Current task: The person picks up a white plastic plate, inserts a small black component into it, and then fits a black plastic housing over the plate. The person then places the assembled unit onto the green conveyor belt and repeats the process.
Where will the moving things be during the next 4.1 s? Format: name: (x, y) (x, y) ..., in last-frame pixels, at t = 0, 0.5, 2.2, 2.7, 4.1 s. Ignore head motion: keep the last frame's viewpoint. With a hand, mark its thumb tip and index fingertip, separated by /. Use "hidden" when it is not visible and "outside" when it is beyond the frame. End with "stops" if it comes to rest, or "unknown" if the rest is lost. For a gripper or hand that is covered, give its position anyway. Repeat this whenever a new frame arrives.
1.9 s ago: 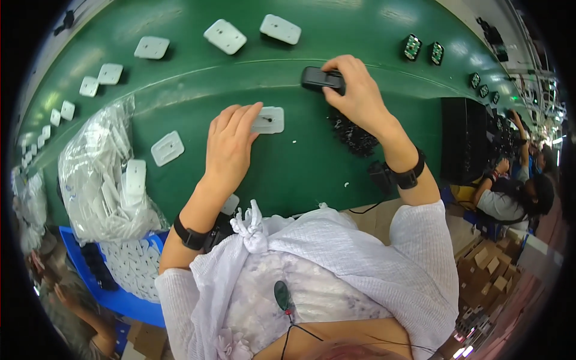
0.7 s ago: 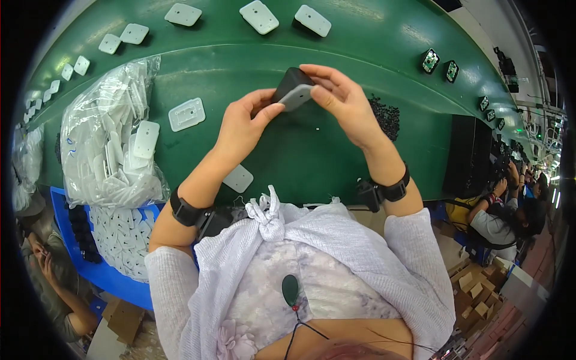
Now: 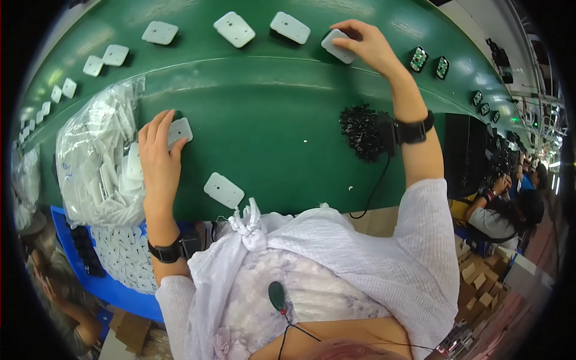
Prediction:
white plastic plate: (339, 46) (332, 35) stops
black plastic housing: (335, 54) (316, 41) stops
white plastic plate: (176, 133) (175, 141) (278, 147) (271, 128) (281, 128)
left hand: (177, 139)/(172, 110) (177, 140)/(172, 123) (275, 137)/(272, 132) (260, 136)/(258, 115) (262, 124)/(270, 120)
right hand: (336, 37)/(334, 26) (355, 40)/(358, 33) (282, 131)/(278, 122) (280, 143)/(285, 139) (286, 133)/(297, 120)

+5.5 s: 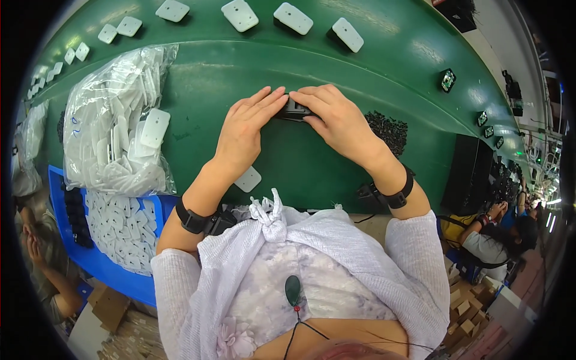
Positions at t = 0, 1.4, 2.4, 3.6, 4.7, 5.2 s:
white plastic plate: hidden (362, 80) hidden (276, 116) (278, 118) (257, 113)
black plastic housing: (293, 108) hidden (281, 109) (311, 90) stops
left hand: (258, 117)/(282, 97) (254, 112)/(247, 95) (262, 119)/(276, 89) (263, 132)/(270, 106) (261, 111)/(256, 113) (234, 116)/(236, 108)
right hand: (310, 118)/(296, 94) (364, 73)/(368, 54) (289, 121)/(290, 93) (291, 118)/(290, 114) (312, 120)/(313, 113) (264, 130)/(259, 123)

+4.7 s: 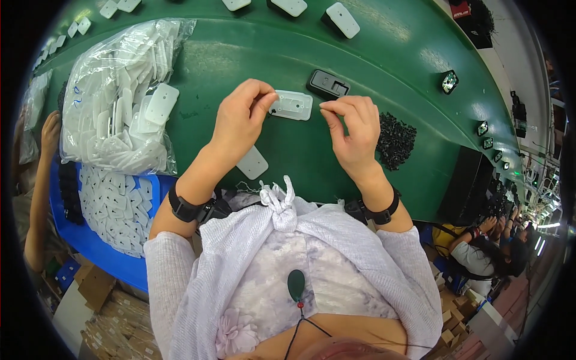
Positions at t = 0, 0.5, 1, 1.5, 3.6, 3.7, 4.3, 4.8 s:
white plastic plate: (291, 105) (270, 98) (292, 114) (292, 100) (306, 102) (301, 98) (306, 100) (301, 110)
left hand: (275, 97)/(269, 98) (246, 98)/(249, 90) (285, 107)/(284, 101) (296, 116)/(296, 113) (288, 103)/(295, 102) (289, 107)/(294, 102) (296, 112)/(295, 109) (289, 110)/(293, 108)
right hand: (325, 111)/(329, 105) (275, 116)/(271, 109) (298, 101)/(299, 95) (305, 115)/(306, 112) (307, 109)/(317, 110) (307, 107)/(316, 109) (304, 105)/(315, 109) (314, 116)/(332, 102)

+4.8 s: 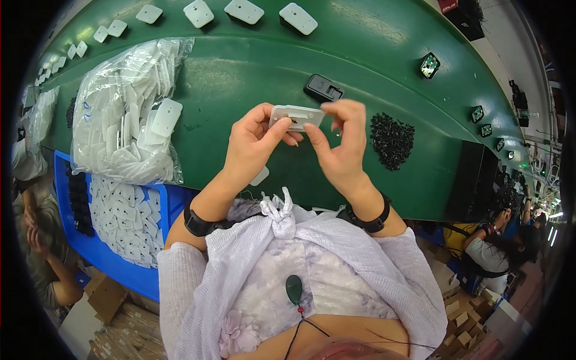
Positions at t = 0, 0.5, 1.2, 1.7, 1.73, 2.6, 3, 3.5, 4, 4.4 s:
white plastic plate: (297, 118) (290, 120) (283, 113) (289, 110) (289, 110) (300, 105) (308, 98) (297, 101) (299, 106) hidden
black plastic housing: (323, 89) (323, 89) (303, 101) (281, 115) (280, 115) (295, 86) (302, 77) (282, 88) (286, 87) (292, 115)
left hand: (286, 119)/(289, 117) (271, 110)/(274, 107) (267, 120)/(275, 88) (250, 126)/(275, 100) (251, 126)/(275, 100) (283, 112)/(286, 106) (291, 108)/(295, 104) (286, 110)/(282, 111) (289, 117)/(285, 114) (277, 131)/(280, 101)
right hand: (310, 122)/(326, 108) (299, 126)/(309, 113) (310, 111)/(308, 87) (292, 123)/(284, 101) (292, 123)/(283, 101) (299, 105)/(298, 75) (310, 96)/(311, 72) (297, 96)/(298, 75) (300, 100)/(301, 79) (297, 124)/(296, 103)

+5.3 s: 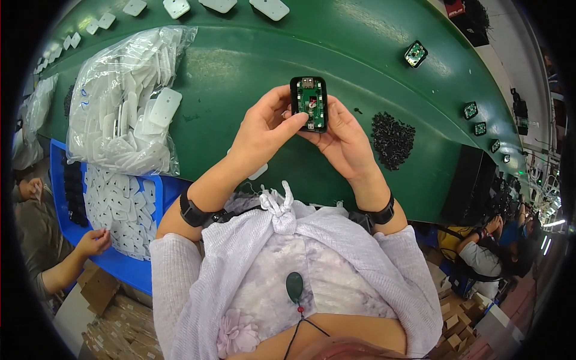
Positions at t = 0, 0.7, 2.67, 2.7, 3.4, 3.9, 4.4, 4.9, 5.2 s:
white plastic plate: hidden (276, 119) (296, 102) (294, 101) (293, 84) (295, 81) (299, 78) (300, 70) (331, 31)
black plastic housing: (309, 104) (304, 109) (315, 152) stops
black plastic housing: (415, 54) (415, 54) (406, 48) (402, 48) (313, 62) (286, 80) (289, 61) (290, 54) (323, 30)
left hand: (304, 116)/(302, 88) (301, 120)/(294, 95) (277, 115)/(286, 82) (278, 112)/(287, 80) (269, 88)/(272, 61) (258, 99)/(283, 76) (289, 83)/(287, 80) (288, 91)/(285, 85) (190, 103)/(165, 90)
right hand: (337, 101)/(308, 94) (333, 103)/(302, 98) (408, 31)/(417, 34) (407, 30)/(416, 33) (326, 74)/(323, 49) (303, 95)/(293, 73) (306, 78)/(304, 52) (312, 67)/(321, 36) (332, 26)/(325, 10)

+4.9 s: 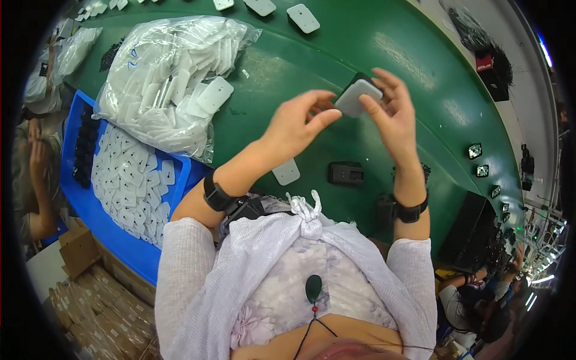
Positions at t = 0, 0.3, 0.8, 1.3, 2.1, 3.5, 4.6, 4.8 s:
white plastic plate: (357, 98) (383, 68) (389, 57) stops
black plastic housing: (346, 174) (346, 174) (346, 174) (346, 174) (346, 174) (346, 174) (368, 155) (374, 126)
black plastic housing: (355, 83) (378, 65) stops
white plastic plate: (214, 95) (219, 89) (233, 82) (314, 114) (349, 133) (342, 118) (333, 116) (344, 129)
small black component: hidden hidden hidden hidden (354, 121) (337, 122) (331, 113) (347, 132)
left hand: (338, 113)/(333, 107) (239, 98)/(219, 78) (229, 87)/(235, 74) (314, 115)/(317, 105) (348, 121)/(356, 114) (333, 124)/(332, 125) (330, 116)/(333, 97) (324, 132)/(347, 109)
right hand: (363, 98)/(375, 72) (380, 64)/(377, 48) (394, 68)/(398, 54) (383, 146)/(387, 145) (359, 128)/(360, 125) (336, 130)/(346, 129) (365, 171)/(375, 147) (372, 140)/(382, 116)

